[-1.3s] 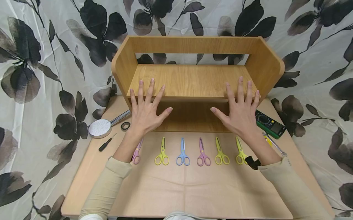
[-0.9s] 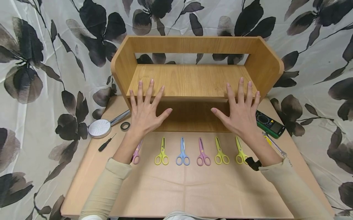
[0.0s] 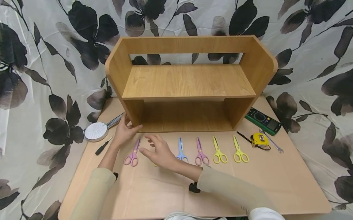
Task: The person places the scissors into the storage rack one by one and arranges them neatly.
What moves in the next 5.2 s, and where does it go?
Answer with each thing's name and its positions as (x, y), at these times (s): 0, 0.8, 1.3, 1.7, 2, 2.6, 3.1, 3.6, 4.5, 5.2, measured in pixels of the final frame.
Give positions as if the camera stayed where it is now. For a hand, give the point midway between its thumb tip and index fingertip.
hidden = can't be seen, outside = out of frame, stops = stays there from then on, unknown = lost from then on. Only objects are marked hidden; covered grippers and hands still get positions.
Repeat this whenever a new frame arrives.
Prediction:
pink scissors: (134, 153) (135, 153) (134, 151) (134, 151) (133, 151) (136, 151) (141, 151) (140, 112) (133, 83) (132, 86)
right hand: (141, 144) (130, 161) (131, 158) (132, 159) (130, 159) (134, 159) (141, 160) (141, 120) (128, 87) (130, 92)

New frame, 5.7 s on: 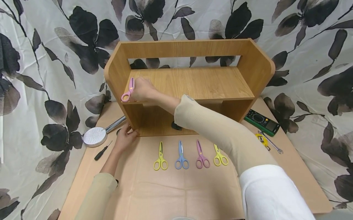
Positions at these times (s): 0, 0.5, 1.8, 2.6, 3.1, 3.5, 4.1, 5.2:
yellow scissors: (161, 157) (161, 157) (161, 157) (162, 156) (161, 156) (162, 156) (162, 155) (154, 88)
right hand: (130, 98) (133, 101) (161, 164) (161, 165) (161, 167) (161, 164) (161, 161) (153, 95)

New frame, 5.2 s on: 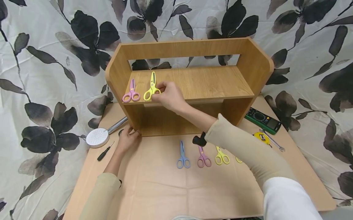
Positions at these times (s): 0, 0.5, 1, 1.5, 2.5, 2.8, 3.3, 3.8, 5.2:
right hand: (153, 94) (152, 93) (154, 90) (155, 91) (159, 103) (170, 118) (180, 151) (182, 163) (184, 164)

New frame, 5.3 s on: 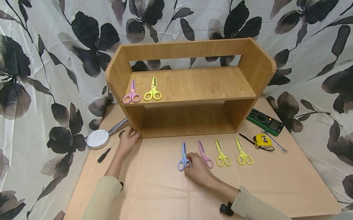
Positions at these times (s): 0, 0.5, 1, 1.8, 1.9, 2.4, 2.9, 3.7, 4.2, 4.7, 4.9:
blue scissors: (184, 157) (183, 158) (180, 148) (173, 94) (173, 88) stops
right hand: (186, 165) (185, 165) (182, 157) (173, 102) (174, 95) (174, 91) (176, 92) (177, 94) (179, 95) (191, 106) (197, 123)

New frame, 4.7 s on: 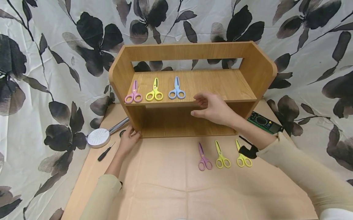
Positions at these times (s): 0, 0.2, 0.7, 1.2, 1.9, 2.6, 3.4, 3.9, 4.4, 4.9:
pink scissors: (203, 157) (203, 157) (203, 157) (202, 157) (201, 157) (201, 159) (201, 158) (202, 140) (201, 98) (197, 87)
right hand: (192, 107) (197, 124) (203, 156) (204, 163) (203, 164) (203, 165) (204, 166) (204, 149) (204, 106) (197, 92)

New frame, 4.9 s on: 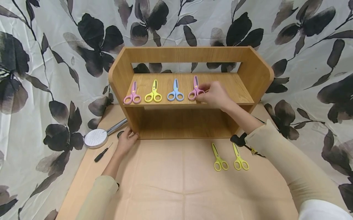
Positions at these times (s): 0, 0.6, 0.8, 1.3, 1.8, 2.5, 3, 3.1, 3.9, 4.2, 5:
right hand: (196, 94) (197, 95) (199, 96) (200, 97) (200, 98) (209, 117) (219, 152) (219, 157) (219, 165) stops

